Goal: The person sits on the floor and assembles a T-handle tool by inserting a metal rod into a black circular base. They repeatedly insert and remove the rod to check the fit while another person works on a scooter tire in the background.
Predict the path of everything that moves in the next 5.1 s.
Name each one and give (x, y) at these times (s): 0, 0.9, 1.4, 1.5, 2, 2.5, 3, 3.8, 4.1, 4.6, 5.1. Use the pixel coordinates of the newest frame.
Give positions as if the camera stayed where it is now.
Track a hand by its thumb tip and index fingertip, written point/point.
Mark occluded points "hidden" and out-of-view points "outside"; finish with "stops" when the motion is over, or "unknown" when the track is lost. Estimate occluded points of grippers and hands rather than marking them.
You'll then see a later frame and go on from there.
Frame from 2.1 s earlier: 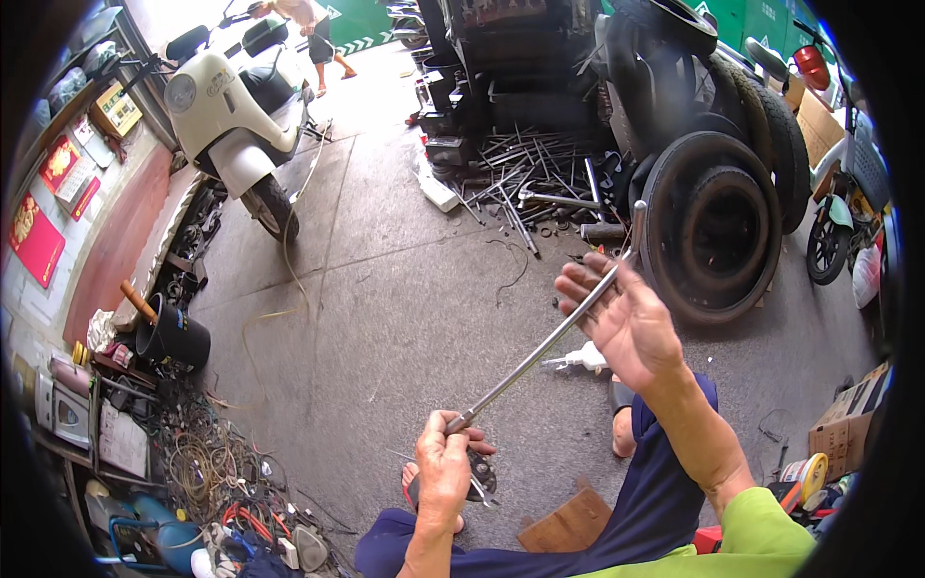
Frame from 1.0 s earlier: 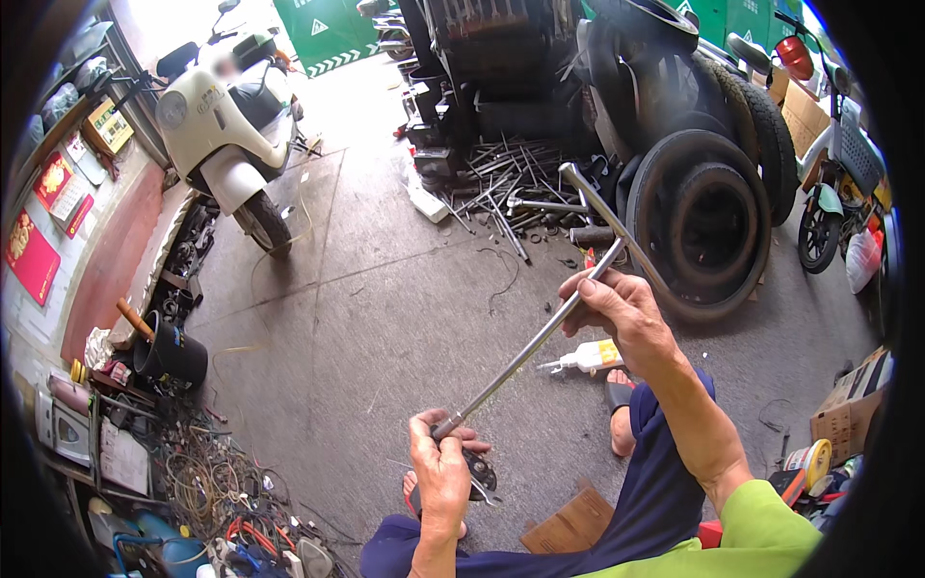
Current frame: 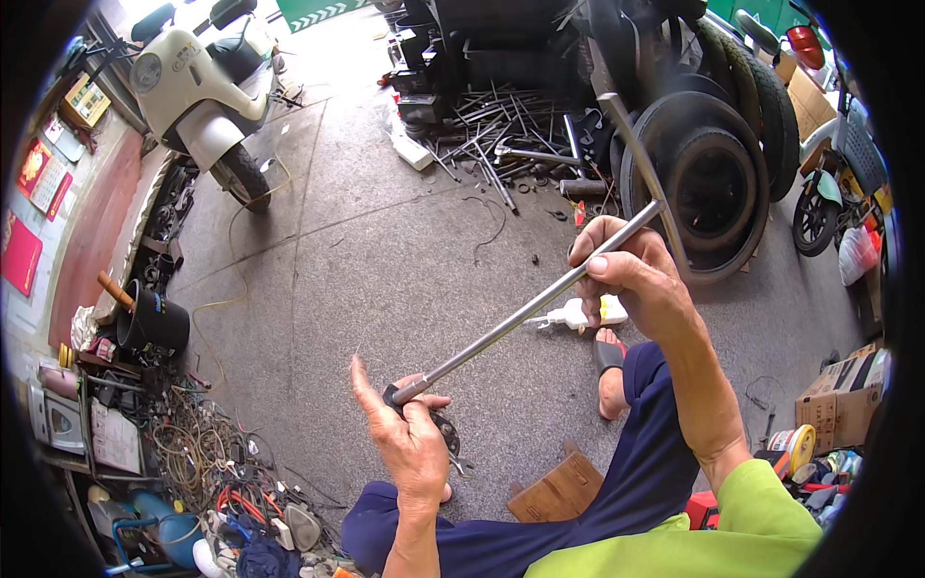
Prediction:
metal T-handle socket wrench: (541, 301) (539, 297) (551, 300) (550, 299) (558, 288) (556, 302) (551, 289) (559, 291) stops
left hand: (410, 399)/(359, 359) (407, 402)/(359, 357) (414, 406)/(362, 358) (414, 406)/(362, 358) (414, 402)/(367, 353) (417, 403)/(364, 351) (416, 404)/(365, 352) (425, 402)/(375, 348) (419, 404)/(369, 351) stops
right hand: (591, 253)/(575, 260) (577, 270)/(572, 272) (575, 254)/(585, 290) (573, 259)/(582, 291) (572, 274)/(561, 275) (562, 263)/(576, 296) (574, 272)/(570, 278) (574, 260)/(581, 282) (576, 266)/(572, 275) (573, 255)/(580, 289) (583, 270)/(575, 269)

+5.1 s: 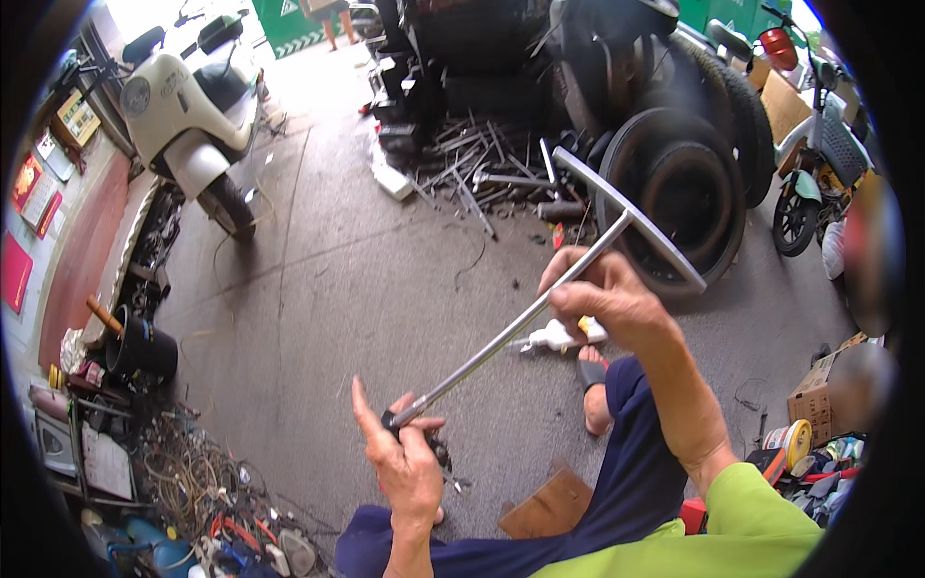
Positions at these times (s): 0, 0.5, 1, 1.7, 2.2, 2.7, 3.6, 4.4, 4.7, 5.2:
metal T-handle socket wrench: (532, 311) (530, 317) (530, 318) (526, 316) (545, 309) (488, 368) (478, 408) (483, 410) (500, 388) (503, 386)
black round horn with bracket: (437, 451) (437, 448) (436, 448) (433, 449) (435, 450) (453, 428) (447, 448) (454, 453) (447, 426) (440, 440)
small silver spanner: (452, 481) (452, 478) (450, 476) (447, 476) (446, 477) (448, 459) (459, 470) (449, 490) hidden hidden
left hand: (404, 427)/(357, 383) (404, 414)/(356, 377) (405, 419)/(358, 377) (404, 419)/(357, 378) (410, 420)/(368, 380) (410, 403)/(386, 352) (452, 445)/(408, 365) (449, 443)/(400, 371) (450, 419)/(445, 393) (457, 440)/(445, 410)
right hand: (552, 293)/(546, 292) (567, 266)/(554, 287) (554, 270)/(561, 296) (560, 278)/(547, 284) (574, 268)/(566, 277) (463, 392)/(475, 403) (444, 448)/(430, 437) (444, 449)/(431, 440) (454, 421)/(439, 407) (456, 438)/(446, 415)

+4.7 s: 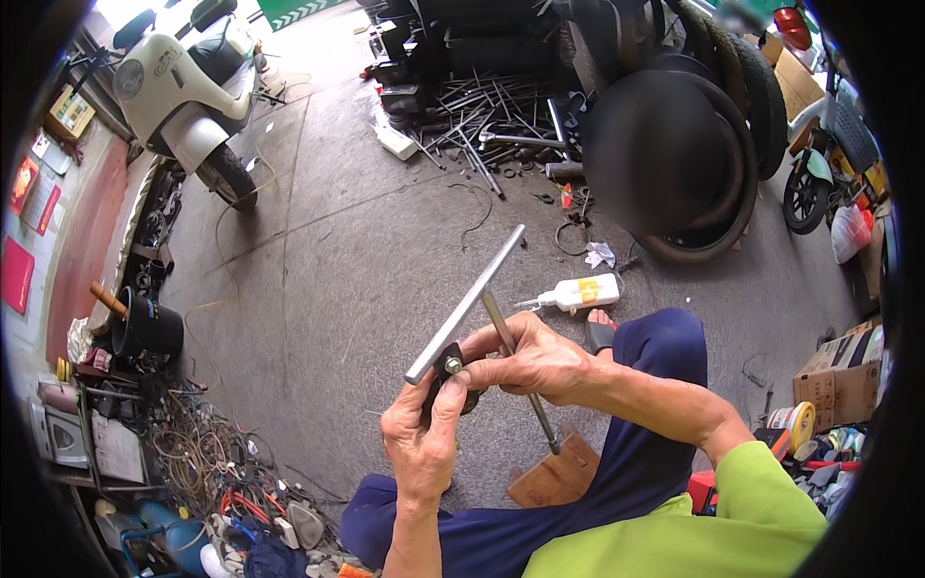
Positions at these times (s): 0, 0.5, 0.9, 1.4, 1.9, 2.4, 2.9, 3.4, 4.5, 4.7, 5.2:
metal T-handle socket wrench: (510, 345) (514, 344) (509, 343) (530, 275) (556, 257) (532, 268) (493, 335) (495, 376) (551, 365) (555, 360) (547, 369)
black round horn with bracket: (454, 387) (446, 402) (445, 404) (402, 396) (420, 396) (438, 397) (444, 392) (475, 411) (450, 378) (452, 374) (455, 372)
small silver spanner: hidden hidden hidden (399, 432) (410, 431) (423, 427) (435, 426) hidden hidden hidden hidden
left hand: (458, 379)/(452, 351) (464, 402)/(451, 369) (451, 402)/(439, 374) (353, 380)/(364, 360) (379, 368)/(384, 358) (399, 368)/(400, 357) (415, 368)/(412, 353) (448, 372)/(452, 352) (461, 383)/(430, 367) (463, 378)/(430, 363) (464, 377)/(448, 352)
right hand: (461, 381)/(445, 367) (464, 400)/(452, 375) (458, 401)/(450, 375) (508, 278)/(497, 278) (539, 238)/(539, 263) (511, 280)/(526, 278) (465, 356)/(448, 343) (454, 389)/(443, 363) (471, 385)/(467, 360) stops

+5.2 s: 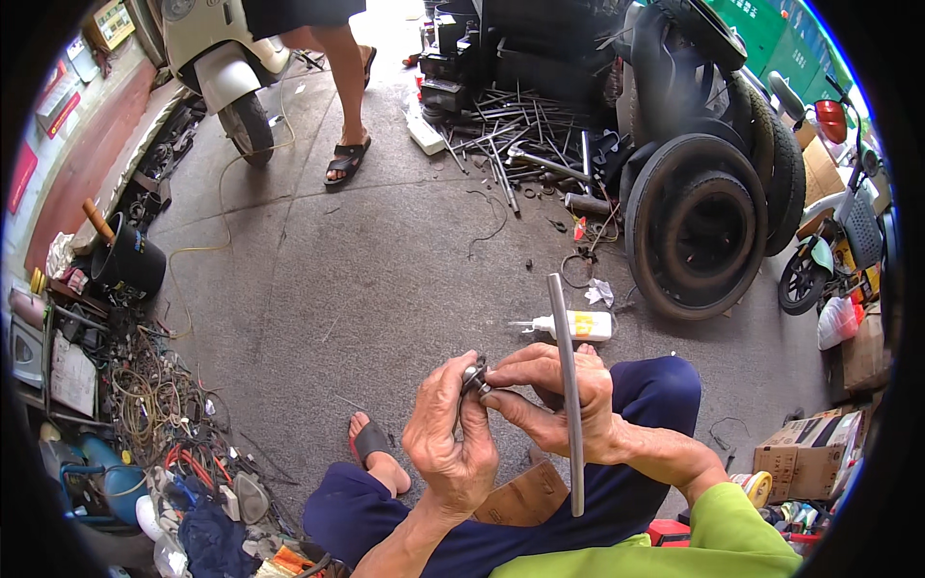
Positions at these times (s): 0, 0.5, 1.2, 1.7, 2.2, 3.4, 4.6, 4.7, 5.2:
metal T-handle socket wrench: (569, 393) (574, 384) (548, 373) (547, 335) (550, 316) (477, 342) (510, 334) (527, 340) (573, 341)
black round horn with bracket: (474, 380) (479, 376) (375, 370) (334, 369) (351, 361) (304, 372) (360, 395) (390, 403) (470, 428)
left hand: (479, 387)/(469, 358) (479, 382)/(475, 357) (349, 356)/(351, 334) (320, 355)/(322, 341) (338, 359)/(339, 345) (292, 368)/(286, 352) (339, 377)/(348, 370) (371, 374)/(380, 366) (462, 395)/(469, 391)
right hand: (490, 403)/(493, 375) (495, 384)/(501, 371) (500, 364)/(521, 328) (730, 238)/(670, 205) (739, 243)/(683, 211) (587, 339)/(585, 265) (642, 326)/(607, 282) (617, 334)/(594, 294) (601, 326)/(602, 308)

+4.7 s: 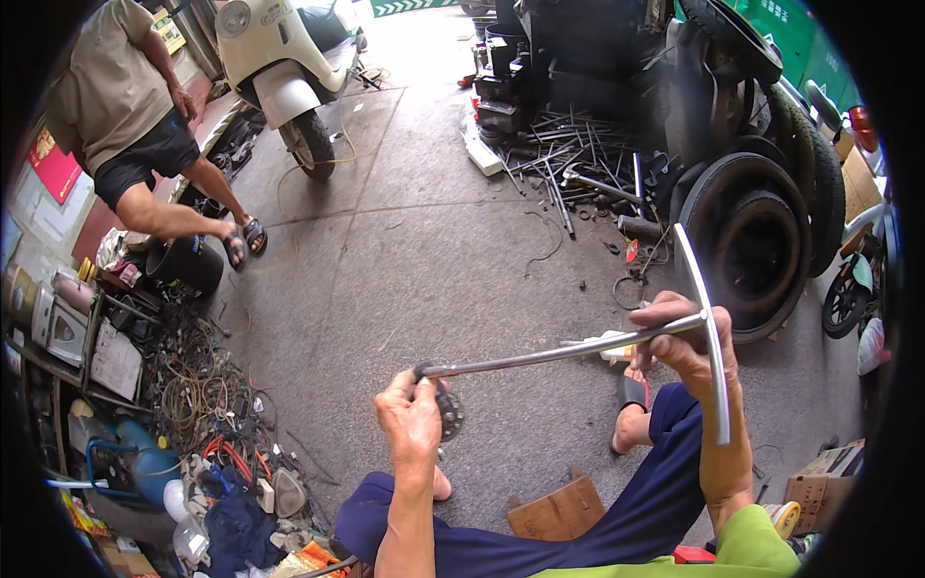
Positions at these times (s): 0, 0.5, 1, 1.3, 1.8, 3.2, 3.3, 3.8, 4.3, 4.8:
metal T-handle socket wrench: (575, 351) (615, 354) (608, 350) (613, 347) (616, 346) (617, 334) (617, 334) (631, 325) (620, 325) (625, 335)
black round horn with bracket: (444, 409) (516, 438) (537, 448) (536, 442) (529, 434) stops
small silver spanner: hidden (498, 447) (518, 449) (516, 443) stops
left hand: (428, 380)/(437, 373) (512, 407)/(518, 403) (535, 416)/(540, 418) (532, 411)/(537, 407) (522, 400)/(531, 396) stops
right hand: (655, 348)/(636, 311) (641, 340)/(643, 324) (609, 360)/(596, 329) (607, 357)/(611, 336) (609, 357)/(598, 326) (607, 350)/(603, 315) (607, 348)/(603, 314) (613, 343)/(625, 317) (611, 345)/(605, 305) (597, 350)/(612, 333)

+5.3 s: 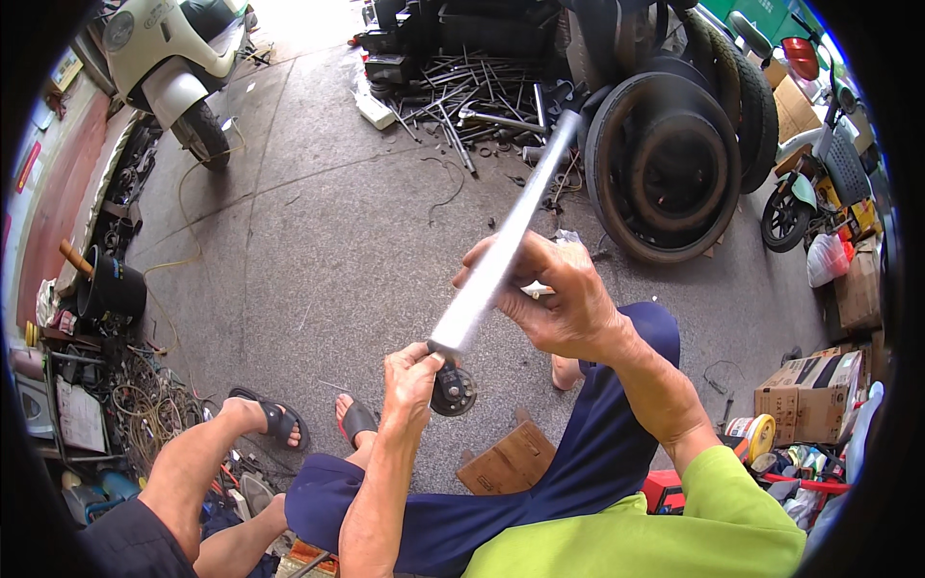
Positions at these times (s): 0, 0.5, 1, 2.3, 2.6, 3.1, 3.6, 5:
metal T-handle socket wrench: (500, 260) (499, 283) (483, 278) (491, 289) (555, 285) (563, 279) (545, 273) (495, 353)
black round horn with bracket: (452, 390) (454, 391) (455, 393) (452, 399) (452, 405) hidden hidden (451, 423)
left hand: (441, 354)/(450, 349) (443, 358)/(450, 350) (445, 362)/(450, 355) (443, 370)/(450, 365) (448, 373)/(454, 369) (459, 372)/(460, 370) (459, 386)/(459, 374) (456, 388)/(448, 385)
right hand: (478, 299)/(474, 264) (477, 288)/(478, 267) (470, 299)/(471, 276) (461, 295)/(469, 266) (551, 236)/(530, 163) (521, 282)/(520, 265) (498, 320)/(542, 295) (516, 280)/(554, 297)

